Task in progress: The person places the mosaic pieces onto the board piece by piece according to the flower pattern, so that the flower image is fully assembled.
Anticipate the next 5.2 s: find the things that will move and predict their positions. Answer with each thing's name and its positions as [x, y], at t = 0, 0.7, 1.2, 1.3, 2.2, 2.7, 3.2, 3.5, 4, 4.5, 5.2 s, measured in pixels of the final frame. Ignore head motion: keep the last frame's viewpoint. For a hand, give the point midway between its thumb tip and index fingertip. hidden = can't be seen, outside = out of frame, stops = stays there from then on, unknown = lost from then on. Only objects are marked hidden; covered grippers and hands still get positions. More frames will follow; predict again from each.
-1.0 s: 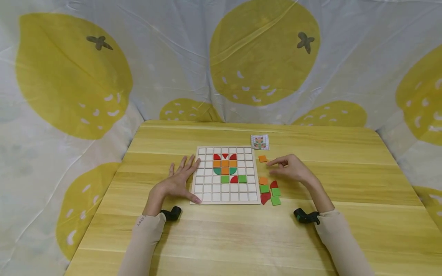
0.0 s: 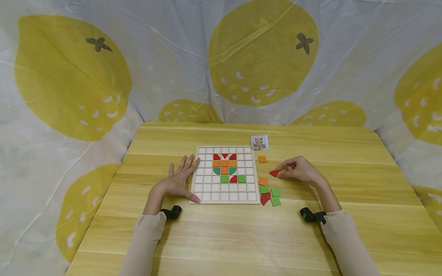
red quarter-circle tile: [274, 173] [270, 176] [270, 178] [270, 178] [242, 187] stops
orange square tile: [262, 159] [262, 159] [262, 159] [262, 159] [262, 159] [262, 159] [262, 159] [262, 159] [261, 162] [246, 172] [236, 187]
right hand: [274, 176] [267, 177] [266, 180] [266, 179] [238, 188] [238, 187] [246, 177] [260, 164] [259, 162] [245, 174] [233, 189]

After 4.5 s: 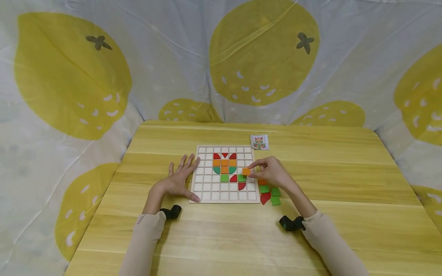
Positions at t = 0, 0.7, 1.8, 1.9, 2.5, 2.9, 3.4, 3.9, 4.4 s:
orange square tile: [247, 172] [236, 186] stops
green square tile: [275, 192] [275, 192] [275, 192] [275, 192] [275, 192] [275, 191] [275, 178] [272, 175] [235, 182]
right hand: [245, 173] [233, 188] [253, 177] [257, 178] [265, 186] [272, 191] [273, 179] [269, 177] [233, 184]

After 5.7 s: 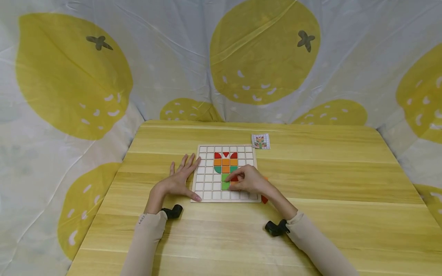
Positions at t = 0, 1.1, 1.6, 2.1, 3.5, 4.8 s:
green square tile: hidden [265, 189] [265, 187] [260, 184] [227, 195] [226, 195]
right hand: [224, 186] [265, 191] [264, 190] [257, 187] [224, 197] [248, 183]

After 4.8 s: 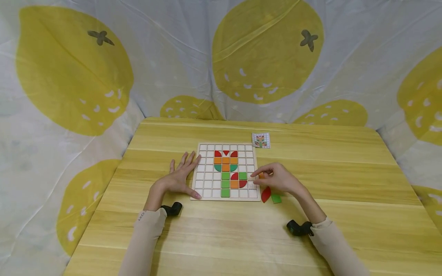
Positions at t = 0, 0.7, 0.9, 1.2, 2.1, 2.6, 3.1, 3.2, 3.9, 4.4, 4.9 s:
red quarter-circle tile: [267, 191] [267, 191] [267, 191] [267, 190] [274, 174] [275, 173] [276, 171] [276, 171] [269, 167] [230, 172] [218, 176]
right hand: [248, 182] [266, 180] [264, 187] [262, 193] [271, 174] [271, 176] [273, 173] [272, 173] [264, 169] [225, 175] [212, 177]

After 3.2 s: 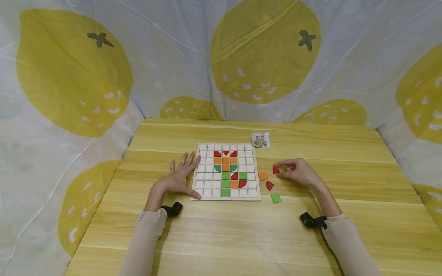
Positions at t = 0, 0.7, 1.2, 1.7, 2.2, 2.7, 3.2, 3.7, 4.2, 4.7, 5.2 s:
red quarter-circle tile: [276, 170] [268, 167] [230, 172] [218, 176] stops
red quarter-circle tile: [269, 186] [269, 186] [269, 186] [269, 186] [269, 186] [269, 186] [269, 186] [269, 186] [269, 186] [268, 183] [268, 172]
green square tile: [276, 198] [276, 198] [276, 198] [276, 198] [276, 198] [276, 198] [276, 198] [276, 198] [274, 194] [274, 187] [274, 177]
right hand: [272, 172] [263, 169] [224, 175] [212, 177] [213, 177] [212, 177] [221, 172] [262, 179] [269, 187] [272, 187] [271, 180]

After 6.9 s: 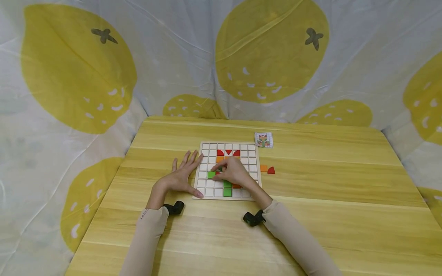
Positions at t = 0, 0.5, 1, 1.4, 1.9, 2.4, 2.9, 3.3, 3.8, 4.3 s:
red quarter-circle tile: [271, 170] [271, 170] [271, 170] [271, 170] [271, 171] [272, 168] [266, 165] [230, 173] [211, 183] [211, 183]
right hand: [207, 176] [207, 176] [244, 164] [266, 166] [271, 173] [269, 171] [261, 167] [227, 176] [206, 185] [205, 185]

